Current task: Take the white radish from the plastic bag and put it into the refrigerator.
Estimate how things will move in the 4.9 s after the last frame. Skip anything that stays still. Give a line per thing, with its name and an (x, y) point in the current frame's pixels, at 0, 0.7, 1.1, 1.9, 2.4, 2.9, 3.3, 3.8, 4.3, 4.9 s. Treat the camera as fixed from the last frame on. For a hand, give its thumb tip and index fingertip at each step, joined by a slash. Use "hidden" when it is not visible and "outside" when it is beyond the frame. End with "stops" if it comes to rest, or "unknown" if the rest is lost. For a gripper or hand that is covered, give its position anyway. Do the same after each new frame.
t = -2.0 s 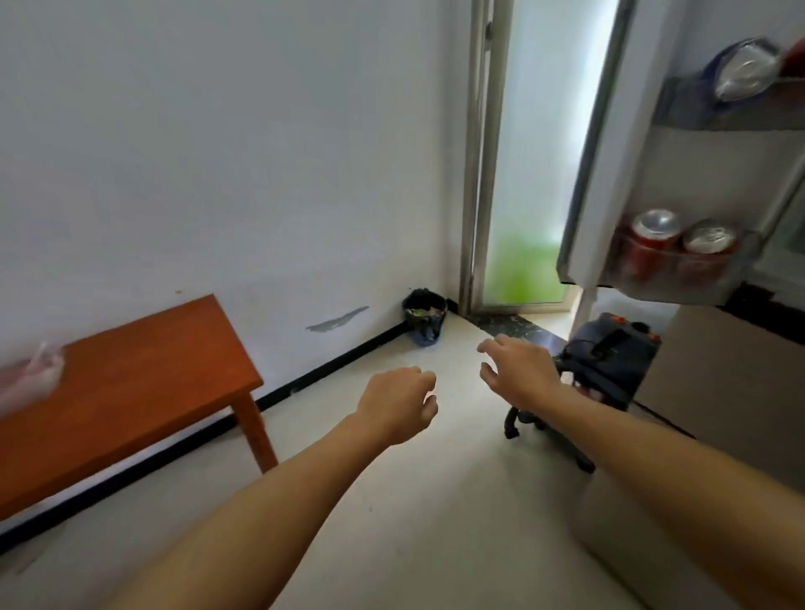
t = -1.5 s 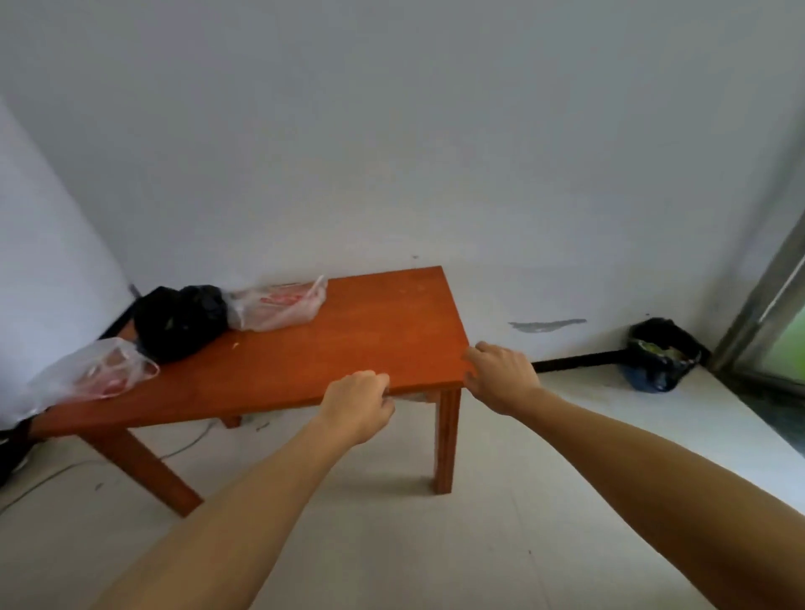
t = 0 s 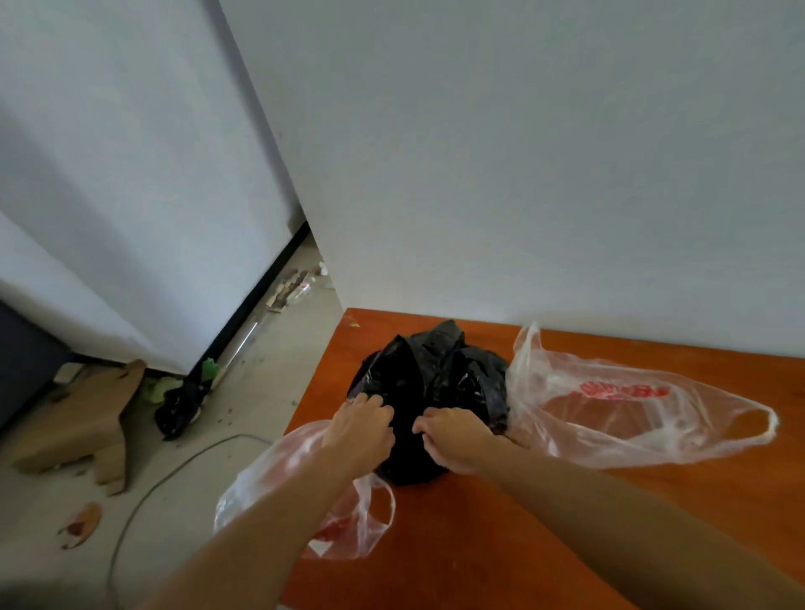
white radish: hidden (403, 352) (403, 352) (399, 385) (407, 392) (426, 378) (421, 303) (718, 399) hidden hidden
black plastic bag: (428, 392) (415, 365) (415, 387) (410, 415) (420, 429) (425, 429) (413, 415) (430, 460) hidden hidden
left hand: (393, 423)/(389, 415) (385, 391)/(387, 349) (373, 359)/(374, 365) (355, 368)/(365, 363) (345, 384)/(359, 370) (360, 408)/(363, 378) (382, 353)/(375, 345) (564, 397)/(565, 372) unknown
right hand: (423, 430)/(414, 424) (455, 347)/(447, 319) (470, 368)/(466, 361) (390, 400)/(385, 368) (404, 409)/(406, 370) (414, 397)/(431, 364) (405, 322)/(431, 286) (672, 433)/(766, 362) unknown

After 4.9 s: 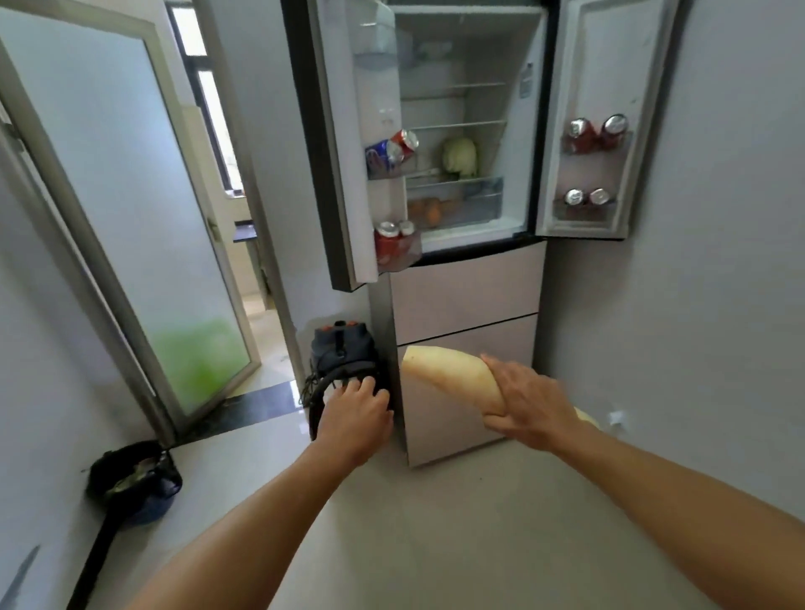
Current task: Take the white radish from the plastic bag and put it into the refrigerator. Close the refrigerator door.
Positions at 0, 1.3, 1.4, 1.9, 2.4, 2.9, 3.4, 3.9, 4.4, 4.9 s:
white radish: (491, 387) (468, 160) (459, 159) (423, 173) (400, 176) (402, 175) stops
left hand: (393, 407)/(383, 400) (433, 187)/(425, 184) (425, 186)/(417, 184) (405, 186)/(399, 195) (407, 191)/(397, 195) (409, 189)/(398, 193) (421, 204)/(416, 201) (440, 215)/(436, 215) (397, 242)/(390, 242) (335, 238)/(325, 237)
right hand: (478, 413)/(484, 348) (466, 174)/(468, 149) (457, 171)/(459, 149) (413, 171)/(416, 166) (392, 166)/(392, 169) (399, 162)/(403, 169) (437, 175)/(437, 177) (456, 201)/(454, 202) (427, 227)/(423, 228) (356, 217)/(367, 209)

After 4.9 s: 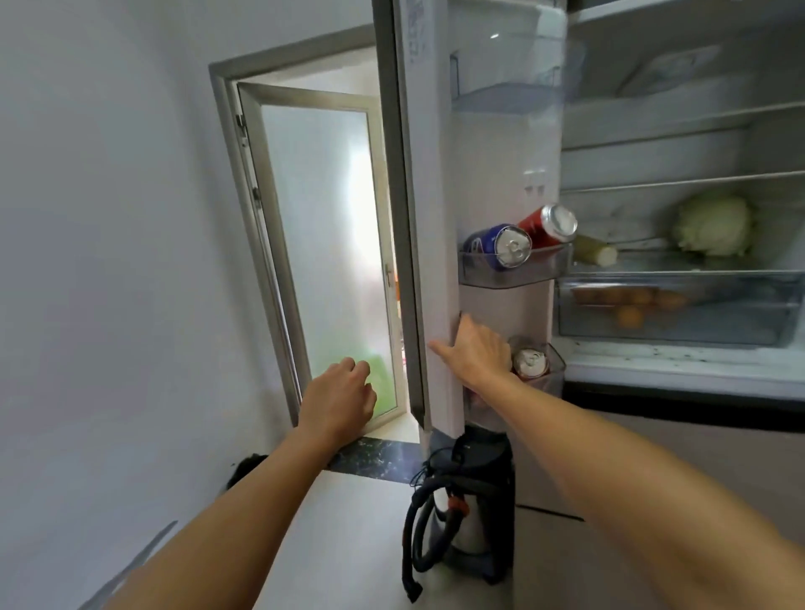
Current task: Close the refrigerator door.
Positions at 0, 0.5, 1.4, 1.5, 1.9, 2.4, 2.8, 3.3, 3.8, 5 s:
left refrigerator door with torn white paper: (472, 214) (504, 230) (613, 205) (606, 209) (592, 206) (593, 216) (594, 214) (605, 192) stops
left hand: (373, 376)/(368, 366) (427, 349)/(421, 323) (625, 333)/(620, 309) (621, 322)/(617, 297) (616, 310)/(617, 279) (614, 307)/(622, 278) (626, 311)/(627, 295) outside outside outside
right hand: (430, 340)/(460, 327) (499, 353)/(520, 339) (723, 323)/(744, 284) (716, 320)/(735, 277) (669, 314)/(682, 276) (655, 307)/(672, 270) (702, 321)/(708, 290) outside outside outside

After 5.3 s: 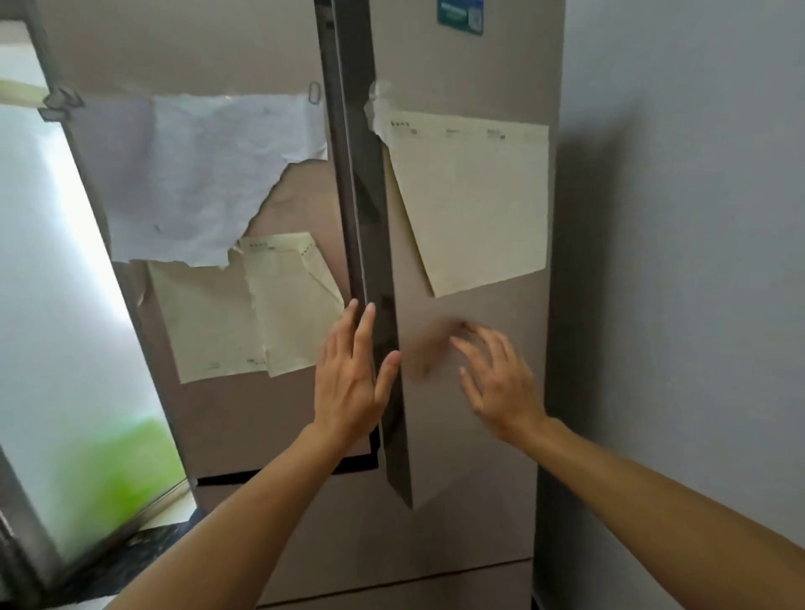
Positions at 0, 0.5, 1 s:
left hand: (395, 348)/(369, 303) (369, 336)/(360, 301) (368, 339)/(360, 304)
right hand: (461, 367)/(456, 334) (422, 358)/(417, 324) (421, 360)/(419, 331)

